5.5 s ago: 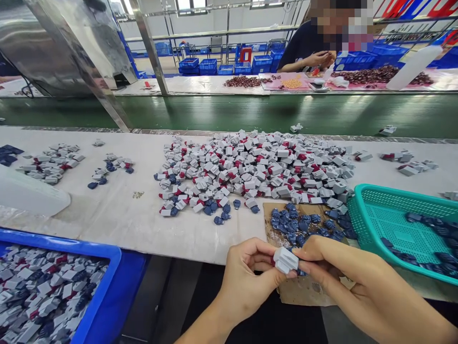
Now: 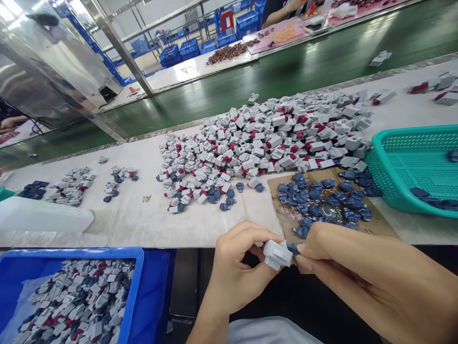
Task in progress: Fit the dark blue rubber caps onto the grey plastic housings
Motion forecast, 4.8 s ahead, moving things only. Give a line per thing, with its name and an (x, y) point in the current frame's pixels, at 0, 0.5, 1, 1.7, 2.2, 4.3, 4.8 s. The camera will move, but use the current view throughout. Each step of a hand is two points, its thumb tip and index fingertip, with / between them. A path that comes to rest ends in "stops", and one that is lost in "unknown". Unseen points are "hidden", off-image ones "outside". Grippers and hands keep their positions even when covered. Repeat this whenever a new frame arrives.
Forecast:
grey plastic housing: (278, 254) (286, 262) (282, 256) (283, 243) (275, 246) (282, 264) (283, 271)
dark blue rubber cap: (293, 248) (299, 252) (297, 249) (302, 239) (294, 241) hidden (298, 261)
left hand: (289, 258)/(289, 247) (291, 258)/(298, 253) (297, 262)/(295, 250) (338, 275)/(290, 245) (316, 268)/(286, 246) (327, 299)/(300, 260) (326, 294)/(295, 259)
right hand: (304, 252)/(330, 278) (320, 255)/(333, 287) (305, 248)/(322, 273) (303, 236)/(306, 249) (305, 242)/(315, 263) unknown

